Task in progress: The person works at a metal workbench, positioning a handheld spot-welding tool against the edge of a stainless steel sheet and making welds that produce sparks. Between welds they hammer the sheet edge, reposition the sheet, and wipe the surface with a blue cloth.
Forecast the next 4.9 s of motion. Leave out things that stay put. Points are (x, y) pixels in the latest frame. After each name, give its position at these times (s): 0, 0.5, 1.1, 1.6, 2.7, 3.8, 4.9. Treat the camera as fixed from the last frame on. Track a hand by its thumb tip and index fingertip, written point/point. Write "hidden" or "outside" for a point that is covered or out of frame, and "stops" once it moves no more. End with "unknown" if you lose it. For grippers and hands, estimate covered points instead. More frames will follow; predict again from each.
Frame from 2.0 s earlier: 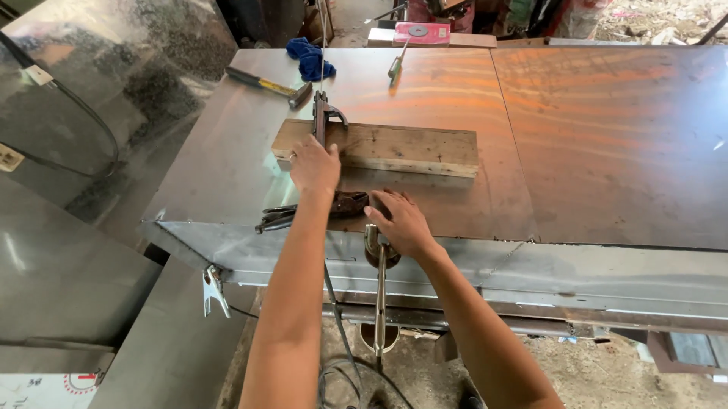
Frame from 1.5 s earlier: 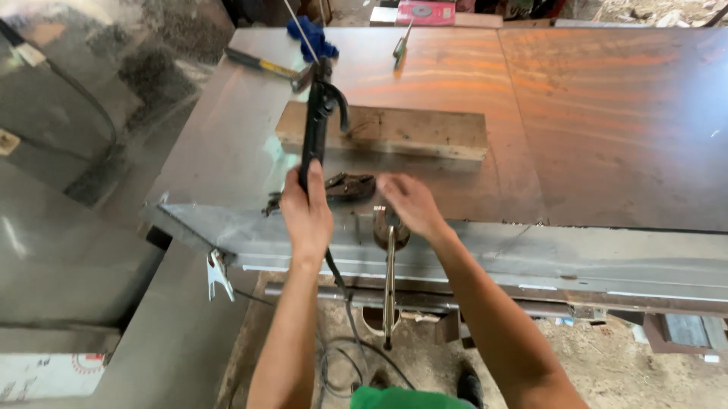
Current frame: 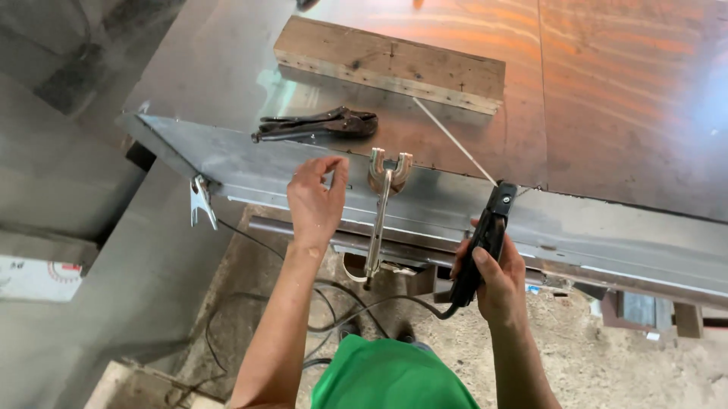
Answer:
black welding electrode holder with rod: (487, 236) (478, 198) (467, 195) (499, 201) (607, 336) (519, 322) (250, 388)
hammer with yellow and black handle: outside outside outside outside (438, 200) (455, 302) (234, 371)
left hand: (347, 163)/(341, 161) (335, 99)/(325, 106) outside outside (470, 193)/(477, 166) (465, 287)/(465, 283) outside
right hand: (480, 251)/(475, 222) (467, 210)/(463, 184) (453, 210)/(471, 191) (485, 218)/(499, 201) (587, 343)/(585, 311) (544, 350)/(503, 314) (267, 360)/(261, 385)

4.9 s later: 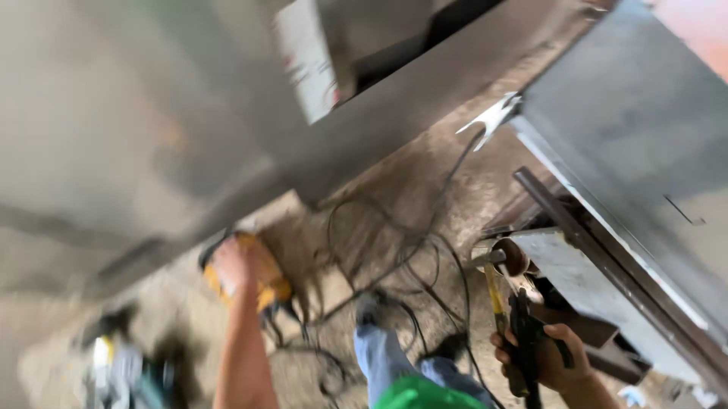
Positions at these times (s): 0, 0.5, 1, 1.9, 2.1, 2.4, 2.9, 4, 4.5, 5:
black welding electrode holder with rod: (527, 339) (526, 331) (531, 363) outside outside outside outside outside outside outside
hammer with yellow and black handle: (497, 304) (519, 287) (546, 311) (683, 369) (633, 331) outside (534, 333) (491, 297) (501, 295) (534, 244)
left hand: (255, 244)/(235, 242) (249, 237)/(242, 229) (353, 281)/(356, 284) (670, 378)/(664, 376) (619, 342)/(615, 338) outside (537, 339)/(525, 331) (494, 305)/(474, 304) (512, 305)/(489, 307) (554, 253)/(523, 263)
right hand: (552, 326)/(514, 336) (547, 316)/(516, 324) (544, 356)/(511, 350) outside outside outside outside outside outside outside

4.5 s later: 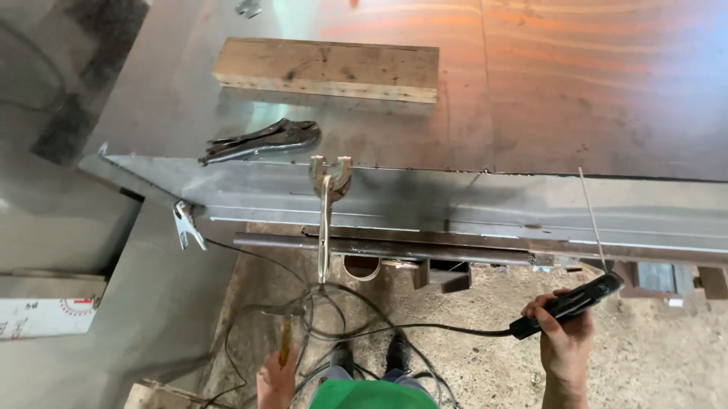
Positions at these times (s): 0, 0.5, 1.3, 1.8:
black welding electrode holder with rod: (569, 304) (562, 298) (517, 343) (582, 346)
hammer with yellow and black handle: (284, 347) (222, 319) (208, 201) (211, 229)
left hand: (296, 347)/(290, 360) (239, 312)/(237, 334) (227, 201)/(210, 217) (227, 230)/(206, 249)
right hand: (540, 312)/(557, 294) (530, 308)/(551, 287) (473, 344)/(510, 327) (546, 353)/(566, 337)

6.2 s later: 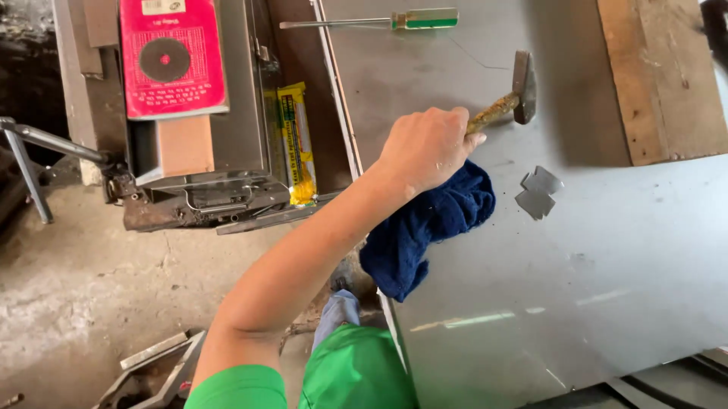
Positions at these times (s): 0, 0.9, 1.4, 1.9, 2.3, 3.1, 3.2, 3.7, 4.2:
black welding electrode holder with rod: hidden outside outside outside outside (173, 391) (179, 381) (197, 337) (208, 327)
hammer with yellow and black handle: (469, 125) (405, 85) (348, 90) (348, 90) (348, 90) (405, 59) (378, 69) (306, 202) (313, 184)
blue cloth: (423, 227) (423, 227) (423, 227) (426, 215) (431, 204) (419, 179) stops
left hand: (483, 140)/(453, 141) (428, 103)/(414, 84) (399, 258)/(440, 211) (378, 258)/(421, 246) (375, 256)/(387, 259) (443, 76)/(441, 53) (416, 74)/(423, 67) (348, 244)/(343, 225) (356, 232)/(351, 208)

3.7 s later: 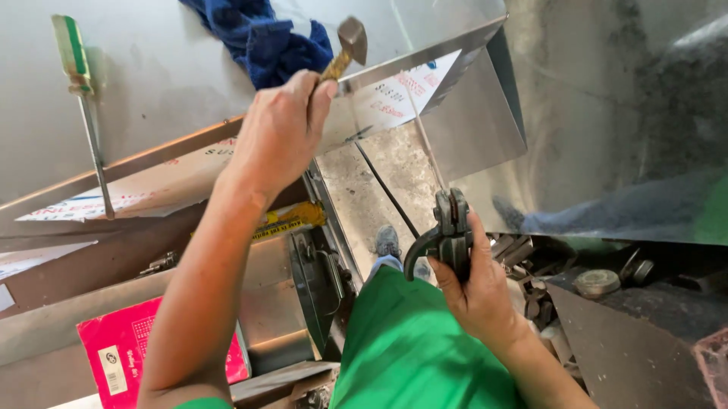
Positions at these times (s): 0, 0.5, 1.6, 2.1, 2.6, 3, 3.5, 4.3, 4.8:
black welding electrode holder with rod: (452, 239) (440, 226) (425, 224) (424, 223) (425, 223) stops
hammer with yellow and black handle: (290, 119) (267, 111) stops
left hand: (331, 84)/(315, 102) (316, 71)/(294, 91) (313, 76)/(294, 96) (314, 76)/(293, 96) (313, 78)/(293, 97) (314, 78)/(294, 96) (314, 79)/(294, 96) (313, 79)/(295, 96) (311, 85)/(294, 98)
right hand: (436, 263)/(476, 211) (430, 257)/(459, 206) (413, 246)/(444, 203) (412, 247)/(442, 202) (414, 248)/(446, 203) (414, 249)/(446, 203) (412, 248)/(445, 200) (419, 250)/(451, 200) (420, 254)/(451, 202)

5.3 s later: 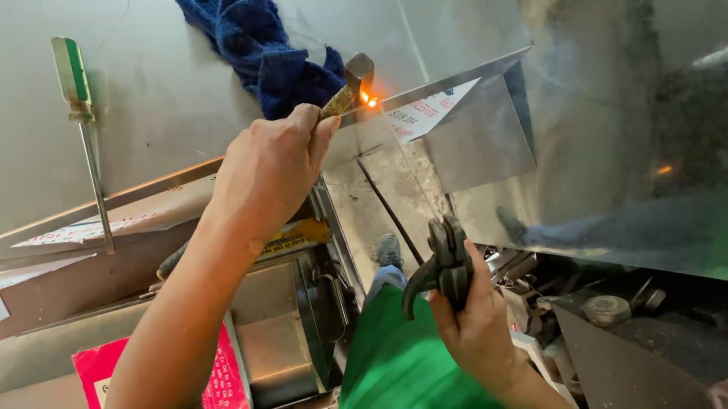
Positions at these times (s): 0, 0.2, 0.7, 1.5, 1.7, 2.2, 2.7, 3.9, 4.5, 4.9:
black welding electrode holder with rod: (449, 264) (449, 261) (449, 260) (476, 262) (492, 261) (485, 265) (458, 266) (448, 259) stops
hammer with yellow and black handle: (283, 155) (283, 154) (283, 154) (300, 159) (291, 157) (277, 160) (272, 167) stops
left hand: (334, 121)/(310, 133) (332, 121)/(309, 135) (332, 122)/(309, 136) (341, 130)/(322, 134) (332, 125)/(318, 109) (317, 132)/(340, 84) (309, 138)/(331, 94) (310, 145)/(326, 94) (316, 151)/(325, 123) (314, 144)/(327, 103)
right hand: (435, 291)/(471, 240) (436, 289)/(470, 239) (434, 288)/(468, 240) (453, 285)/(485, 244) (465, 284)/(493, 251) (463, 291)/(492, 257) (445, 293)/(477, 245) (437, 287)/(468, 239) (437, 284)/(463, 231) (436, 286)/(466, 236)

